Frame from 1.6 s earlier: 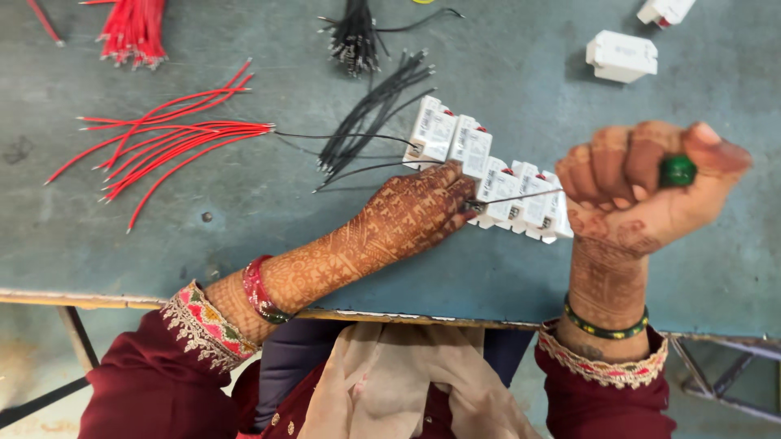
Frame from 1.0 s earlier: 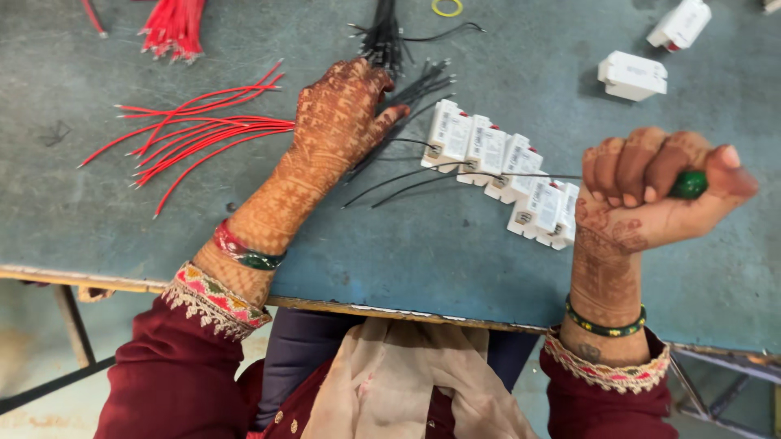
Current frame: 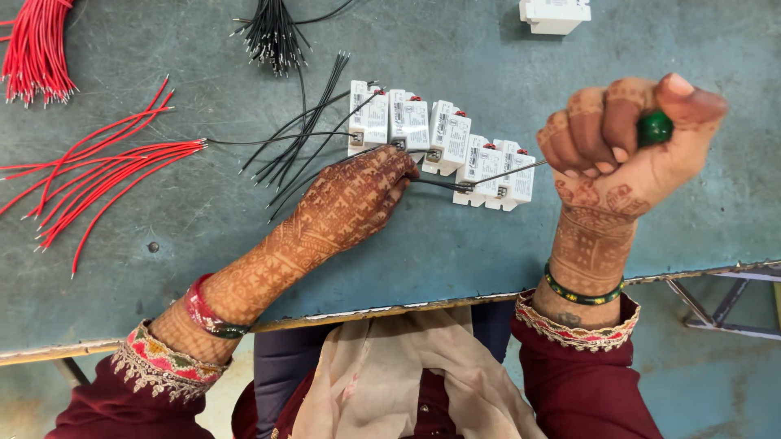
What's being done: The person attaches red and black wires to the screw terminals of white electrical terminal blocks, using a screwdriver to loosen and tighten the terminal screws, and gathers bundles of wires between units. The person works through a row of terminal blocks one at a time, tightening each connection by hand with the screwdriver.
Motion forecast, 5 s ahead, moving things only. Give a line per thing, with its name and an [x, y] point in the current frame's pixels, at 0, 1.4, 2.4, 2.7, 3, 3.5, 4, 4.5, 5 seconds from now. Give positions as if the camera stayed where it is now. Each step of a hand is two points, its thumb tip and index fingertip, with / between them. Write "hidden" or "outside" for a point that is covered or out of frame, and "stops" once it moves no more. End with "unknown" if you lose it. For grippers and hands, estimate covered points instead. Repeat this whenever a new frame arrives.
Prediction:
green-handled screwdriver: [653, 128] [664, 131] [635, 143] [629, 143] [625, 143] [671, 129] [755, 131] [718, 145] [684, 167]
small bunch of black wires: [415, 180] [377, 184] [382, 182] [387, 182] [386, 182] [388, 168] [422, 201] [422, 195] [430, 195]
left hand: [396, 187]/[408, 172] [448, 190]/[449, 171] [450, 196]/[455, 166] [457, 191]/[460, 165] [458, 189]/[460, 165] [446, 162]/[455, 145] [474, 207]/[477, 186] [481, 199]/[489, 180] [490, 185]/[489, 173]
right hand: [694, 80]/[634, 161] [710, 82]/[642, 166] [691, 96]/[620, 175] [688, 97]/[613, 176] [671, 100]/[611, 175] [727, 83]/[648, 160] outside/[713, 155] [773, 99]/[686, 179] [757, 132]/[661, 199]

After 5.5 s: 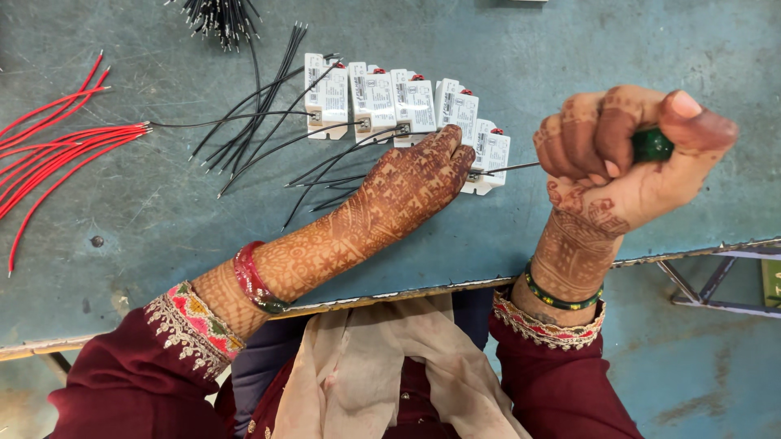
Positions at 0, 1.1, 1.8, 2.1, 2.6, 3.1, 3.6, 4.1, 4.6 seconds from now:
green-handled screwdriver: [649, 145] [627, 128] [583, 100] [584, 95] [574, 101] [558, 103] [556, 114] [592, 126] [609, 138]
small bunch of black wires: [388, 185] [397, 180] [263, 72] [259, 103] stops
small bunch of red wires: [56, 154] [56, 154] [56, 154] [56, 154] [94, 134] [126, 83] [388, 158] [403, 196] [404, 174]
left hand: [451, 175]/[457, 155] [466, 174]/[463, 160] [272, 3]/outside outside [118, 136]/[105, 125] [101, 50]/[103, 41] [424, 155]/[421, 129] [449, 208]/[452, 179] [452, 184]/[449, 150]
right hand: [728, 97]/[630, 178] [779, 50]/[718, 118] [692, 29]/[656, 88] [690, 24]/[658, 83] [683, 24]/[647, 89] [664, 25]/[631, 87] [673, 29]/[631, 97] [737, 37]/[673, 118] outside/[706, 130]

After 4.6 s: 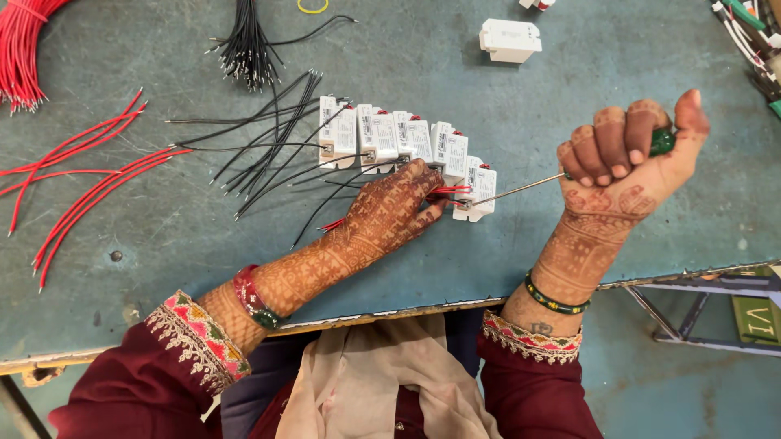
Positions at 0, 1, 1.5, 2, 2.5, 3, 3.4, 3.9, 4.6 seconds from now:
green-handled screwdriver: [569, 174] [654, 168] [640, 170] [622, 179] [629, 165] [600, 102] [626, 103] [613, 109] [586, 120]
small bunch of red wires: [397, 202] [401, 204] [402, 205] [410, 208] [407, 204] [365, 166] [370, 181] stops
left hand: [439, 211]/[437, 182] [448, 217]/[447, 188] [451, 215]/[449, 188] [456, 214]/[454, 191] [459, 207]/[453, 183] [422, 165]/[416, 147] [422, 180]/[413, 156] [418, 181]/[412, 153] [427, 180]/[421, 154]
right hand: [701, 99]/[642, 169] [720, 130]/[638, 194] [699, 130]/[624, 193] [666, 140]/[607, 203] [669, 124]/[612, 193] [653, 45]/[582, 128] [682, 63]/[604, 126] [672, 70]/[591, 138] [630, 76]/[571, 151]

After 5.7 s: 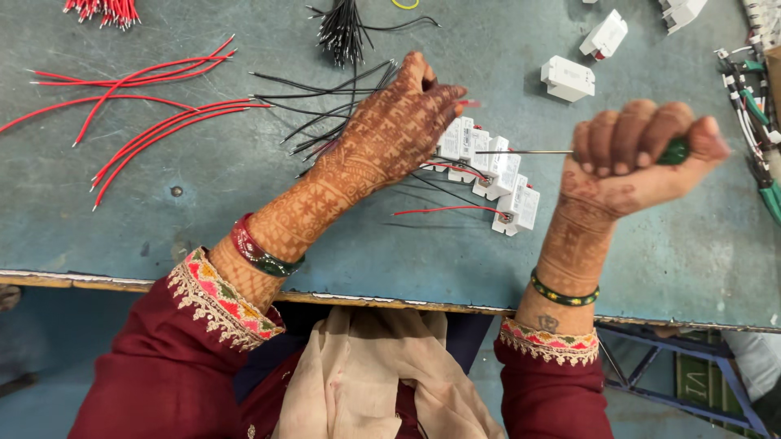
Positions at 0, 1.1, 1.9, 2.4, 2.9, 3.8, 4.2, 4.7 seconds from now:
green-handled screwdriver: [669, 151] [644, 134] [620, 142] [618, 141] [630, 125] [599, 102] [595, 102] [591, 107]
small bunch of red wires: [397, 122] [386, 159] [389, 163] [396, 168] [366, 128] [355, 157] [360, 166] [368, 168]
left hand: [457, 112]/[457, 93] [445, 166]/[442, 141] [447, 167]/[447, 145] [461, 164]/[456, 149] [431, 133]/[427, 120] [430, 138]/[432, 125] [435, 140]/[441, 125] [437, 139]/[445, 115]
right hand: [724, 121]/[646, 163] [689, 96]/[619, 155] [677, 116]/[599, 164] [658, 108]/[597, 161] [675, 85]/[606, 147] [645, 63]/[577, 125] [647, 69]/[576, 120] [644, 71]/[574, 126]

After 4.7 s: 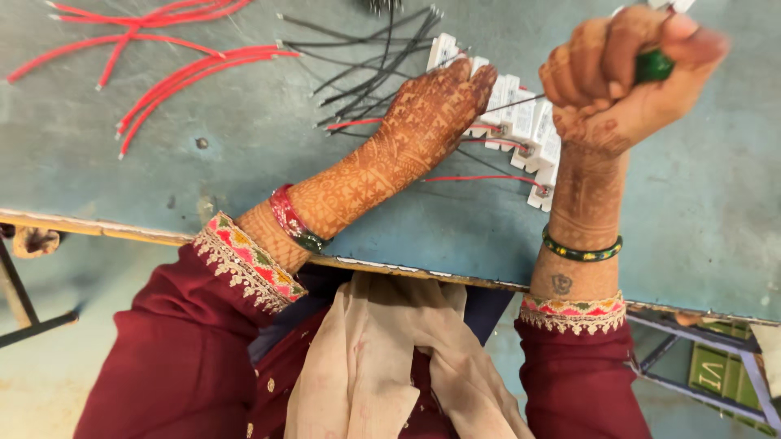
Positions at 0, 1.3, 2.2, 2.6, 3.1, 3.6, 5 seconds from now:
green-handled screwdriver: [652, 66] [594, 21] [595, 25] [586, 28] [576, 25] [610, 21] [625, 131]
white terminal block: [445, 52] [445, 52] [445, 52] [445, 52] [445, 52] [445, 52] [456, 86]
small bunch of red wires: [400, 121] [437, 93] [437, 93] [437, 93] [437, 93] [437, 93] [439, 127]
single red wire: hidden [215, 42] [355, 81] [356, 83] [360, 85] [353, 80] [363, 118]
left hand: [471, 97]/[483, 70] [294, 35]/[280, 20] [397, 93]/[411, 68] [404, 84]/[410, 65] [404, 93]/[410, 76] [388, 71]/[391, 52] [410, 114]/[405, 87]
right hand: [723, 23]/[628, 87] outside/[572, 51] outside/[571, 56] outside/[560, 60] outside/[555, 57] outside/[585, 50] [730, 126]/[690, 132]

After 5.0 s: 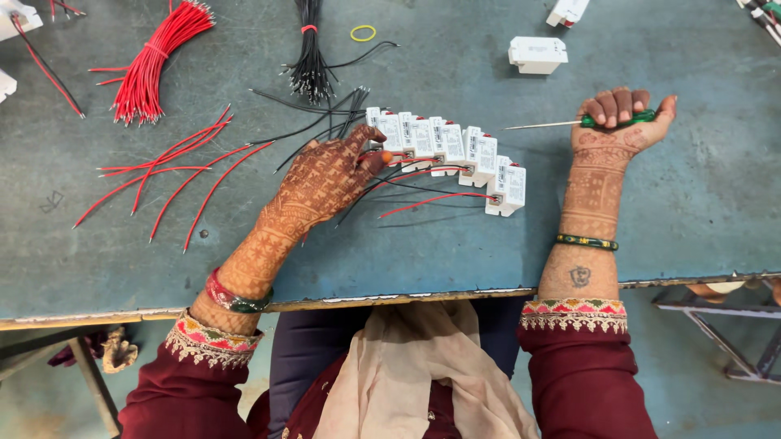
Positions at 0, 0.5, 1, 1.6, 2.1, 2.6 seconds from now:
white terminal block: [384, 130] [380, 136] [379, 138] [380, 138] [376, 147] [323, 172]
white terminal block: [416, 140] [416, 140] [416, 140] [416, 140] [421, 141] [356, 171]
white terminal block: [447, 146] [447, 146] [447, 146] [447, 146] [450, 149] [382, 178]
white terminal block: [478, 157] [478, 157] [478, 157] [478, 157] [481, 159] [415, 190]
white terminal block: [506, 187] [506, 187] [506, 187] [506, 187] [512, 193] [373, 238]
small bunch of red wires: [378, 165] [397, 167] [403, 170] [394, 173] [404, 175] [338, 149]
single red wire: [339, 178] [341, 210] [345, 213] [354, 214] [352, 211] hidden
left hand: [376, 163]/[369, 144] [413, 219]/[383, 152] [402, 196]/[389, 158] [415, 225]/[401, 158] [414, 174]/[401, 164] [307, 150]/[310, 148]

